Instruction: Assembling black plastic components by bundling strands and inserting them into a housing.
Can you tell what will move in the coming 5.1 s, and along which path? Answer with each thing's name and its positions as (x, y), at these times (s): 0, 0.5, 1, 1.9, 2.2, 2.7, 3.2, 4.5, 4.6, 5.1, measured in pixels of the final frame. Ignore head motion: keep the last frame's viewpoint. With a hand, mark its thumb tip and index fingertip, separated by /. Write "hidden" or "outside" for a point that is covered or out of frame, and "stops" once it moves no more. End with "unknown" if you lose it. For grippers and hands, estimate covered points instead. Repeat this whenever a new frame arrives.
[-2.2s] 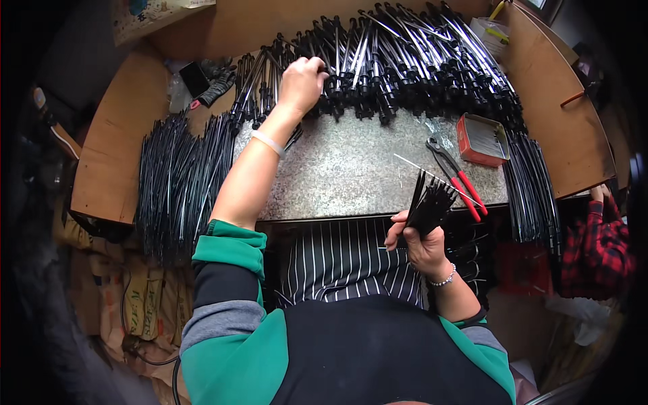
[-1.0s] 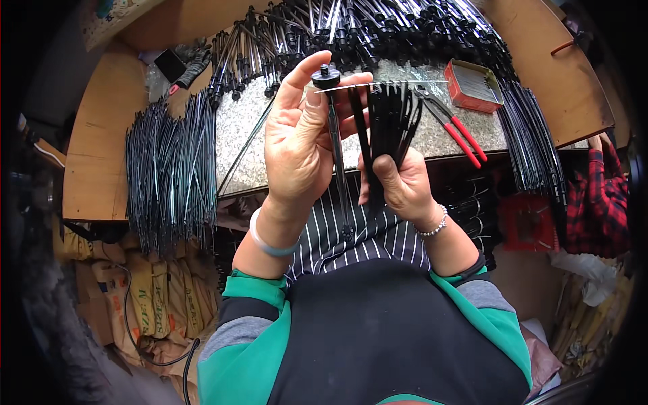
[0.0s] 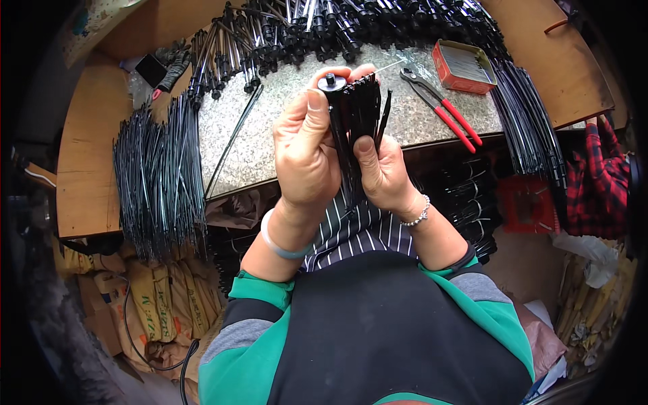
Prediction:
metal umbrella shaft with black hub: (341, 147) (343, 146) (350, 132) (343, 142) (344, 144) (343, 139) (341, 144) (345, 150) stops
wired bundle of black umbrella ribs: (359, 127) (354, 125) (362, 120) (351, 128) (352, 130) (352, 130) (348, 135) (348, 147) stops
left hand: (305, 90)/(341, 65) (307, 83)/(347, 66) (337, 88)/(330, 61) (324, 96)/(321, 73) (312, 100)/(316, 72) (340, 100)/(337, 74) (328, 101)/(329, 74) (318, 108)/(327, 82) (320, 110)/(327, 82) (314, 113)/(328, 85)
right hand: (358, 141)/(334, 128) (361, 140)/(333, 113) (349, 138)/(354, 113) (344, 138)/(345, 122) (346, 143)/(340, 124) (343, 139)/(342, 125) (353, 134)/(359, 113) (349, 145)/(353, 129) (350, 144)/(354, 128) (354, 140)/(353, 127)

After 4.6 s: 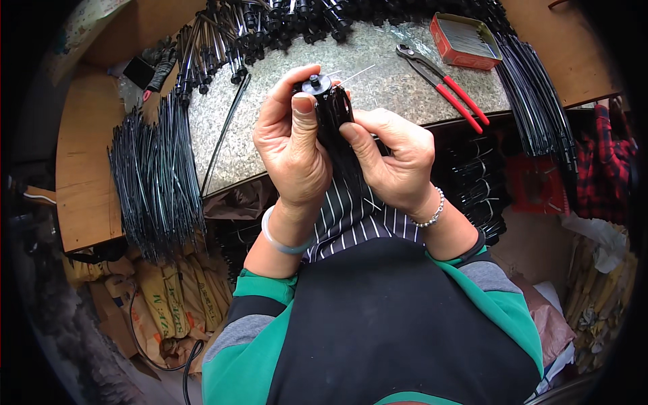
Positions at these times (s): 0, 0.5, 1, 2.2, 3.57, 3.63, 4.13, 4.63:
metal umbrella shaft with black hub: (335, 140) (338, 141) (335, 143) (328, 157) (285, 140) (284, 139) (287, 142) (288, 147)
wired bundle of black umbrella ribs: (339, 137) (342, 138) (338, 141) (327, 162) (284, 144) (283, 144) (285, 146) (286, 151)
red-handled pliers: (442, 86) (442, 86) (442, 86) (442, 86) (388, 164) (386, 173) (388, 155) (385, 177)
left hand: (301, 99)/(309, 65) (295, 102)/(311, 69) (287, 104)/(312, 69) (358, 135)/(353, 100) (313, 106)/(317, 95) (316, 109)/(320, 98) (317, 114)/(320, 104) (321, 121)/(322, 108)
right hand: (341, 132)/(344, 114) (346, 127)/(345, 112) (350, 128)/(351, 123) (354, 149)/(361, 137) (440, 229)/(442, 198) (437, 253)/(430, 210) (423, 196)/(407, 152) (422, 231)/(406, 200)

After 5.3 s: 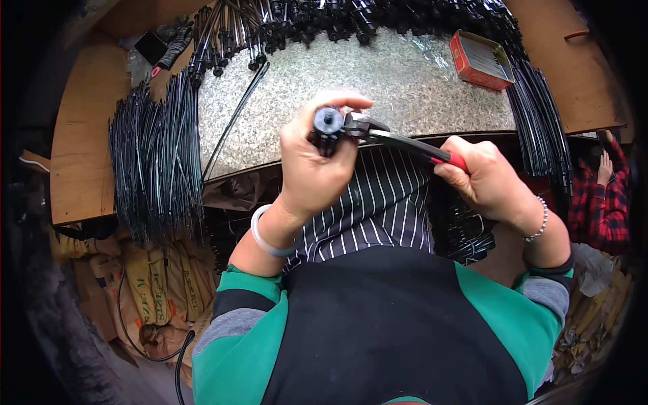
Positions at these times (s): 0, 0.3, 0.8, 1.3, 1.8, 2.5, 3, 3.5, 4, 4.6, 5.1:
metal umbrella shaft with black hub: (328, 137) (314, 139) (460, 96) outside outside outside outside outside outside outside outside
wired bundle of black umbrella ribs: (327, 142) (299, 125) (424, 93) (354, 50) (368, 55) (368, 61) (352, 54) (357, 56) (363, 51) (360, 57) (356, 61)
red-handled pliers: (415, 148) (416, 101) (433, 100) (449, 99) stops
left hand: (356, 113)/(359, 93) (313, 87)/(328, 55) (331, 90)/(381, 106) (377, 35)/outside (380, 17)/outside outside (347, 0)/outside outside outside (347, 15)/outside (338, 11)/outside
right hand: (437, 172)/(444, 162) (437, 135)/(444, 109) (454, 80)/(422, 40) (346, 78)/(333, 41) (389, 76)/(445, 18) (377, 48)/(386, 19) (361, 54)/(380, 35) (371, 69)/(375, 53) (366, 62)/(375, 35) (363, 61)/(368, 29) (361, 63)/(372, 40)

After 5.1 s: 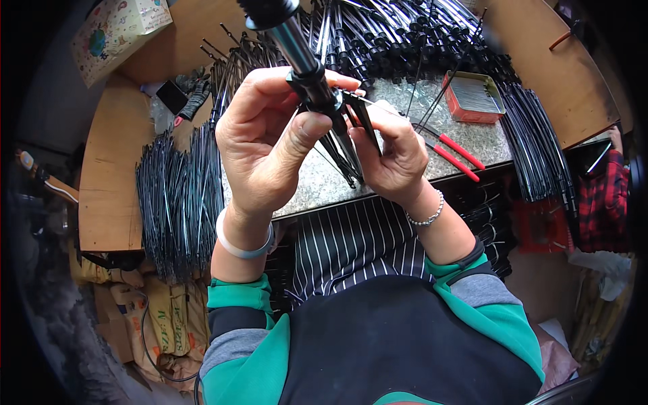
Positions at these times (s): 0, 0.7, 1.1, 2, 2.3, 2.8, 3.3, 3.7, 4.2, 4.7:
metal umbrella shaft with black hub: (322, 96) (327, 98) (336, 92) (341, 78) (339, 74) (354, 69) (355, 78) (348, 81) (348, 74) (338, 72)
wired bundle of black umbrella ribs: (343, 142) (347, 144) (352, 143) (349, 141) (347, 140) (363, 127) (365, 143) (363, 142) (358, 133) (357, 132)
left hand: (319, 118)/(310, 74) (335, 126)/(315, 83) (345, 120)/(312, 86) (352, 98)/(320, 66) (358, 99)/(321, 62) (373, 99)/(330, 51) (352, 124)/(259, 16) (362, 121)/(366, 71) (358, 96)/(346, 29) (354, 106)/(335, 28)
right hand: (352, 134)/(358, 115) (358, 139)/(354, 107) (359, 137)/(361, 101) (355, 127)/(363, 81) (359, 126)/(366, 81) (357, 126)/(370, 79) (365, 136)/(337, 108) (377, 133)/(364, 115) (356, 141)/(367, 120) (352, 139)/(360, 119)

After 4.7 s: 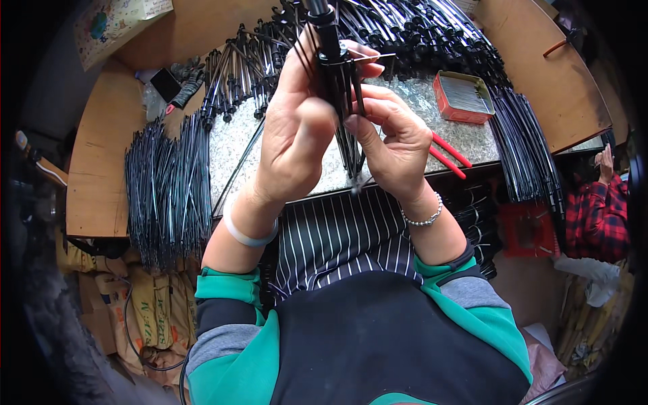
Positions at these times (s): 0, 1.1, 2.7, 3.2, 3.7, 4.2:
metal umbrella shaft with black hub: (332, 59) (288, 132) (292, 164) (288, 172) (289, 170) (296, 170)
wired bundle of black umbrella ribs: (346, 116) (319, 171) (297, 181) (294, 188) (294, 186) (300, 186)
red-handled pliers: (430, 142) (430, 142) (366, 189) (362, 221) (356, 199) (356, 202)
left hand: (345, 87)/(332, 16) (337, 143)/(325, 102) (320, 157)/(330, 141) (323, 173)/(330, 149) (321, 169)/(328, 149) (327, 169)/(333, 152)
right hand: (341, 126)/(351, 107) (343, 213)/(335, 181) (411, 221)/(418, 209) (394, 277)/(377, 244) (386, 228)/(382, 196) (391, 228)/(370, 188)

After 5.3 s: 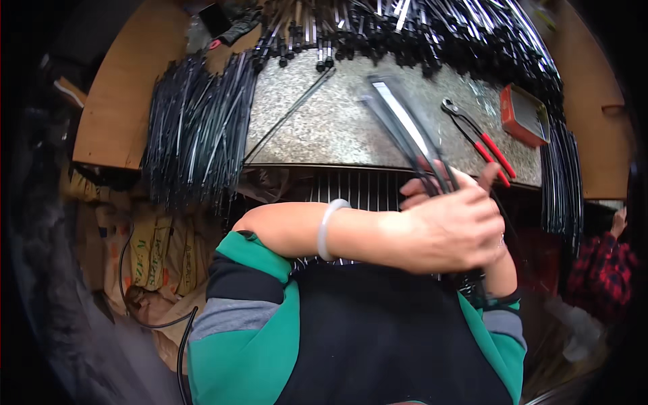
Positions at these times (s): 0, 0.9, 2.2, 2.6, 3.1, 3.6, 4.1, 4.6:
thin black umbrella rib: (290, 112) (290, 112) (290, 112) (300, 119) (281, 99) stops
thin black umbrella rib: hidden hidden (351, 107) (305, 111) (279, 127) (316, 107) (304, 85) (294, 95)
black hinged umbrella rib: hidden hidden (320, 93) (320, 93) (320, 98) (322, 88) (368, 58) (310, 52)
left hand: (475, 255)/(493, 247) (230, 130)/(216, 139) (325, 127)/(323, 123) (291, 160)/(284, 162) (283, 191)/(274, 195) (320, 157)/(310, 158) (321, 114)/(317, 117) (297, 136)/(285, 134)
right hand: (496, 164)/(434, 158) (560, 190)/(569, 174) (453, 83)/(441, 90) (361, 92)/(368, 87) (361, 95)/(373, 95) (376, 102)/(344, 117) (457, 99)/(437, 102) (416, 112)/(394, 118)

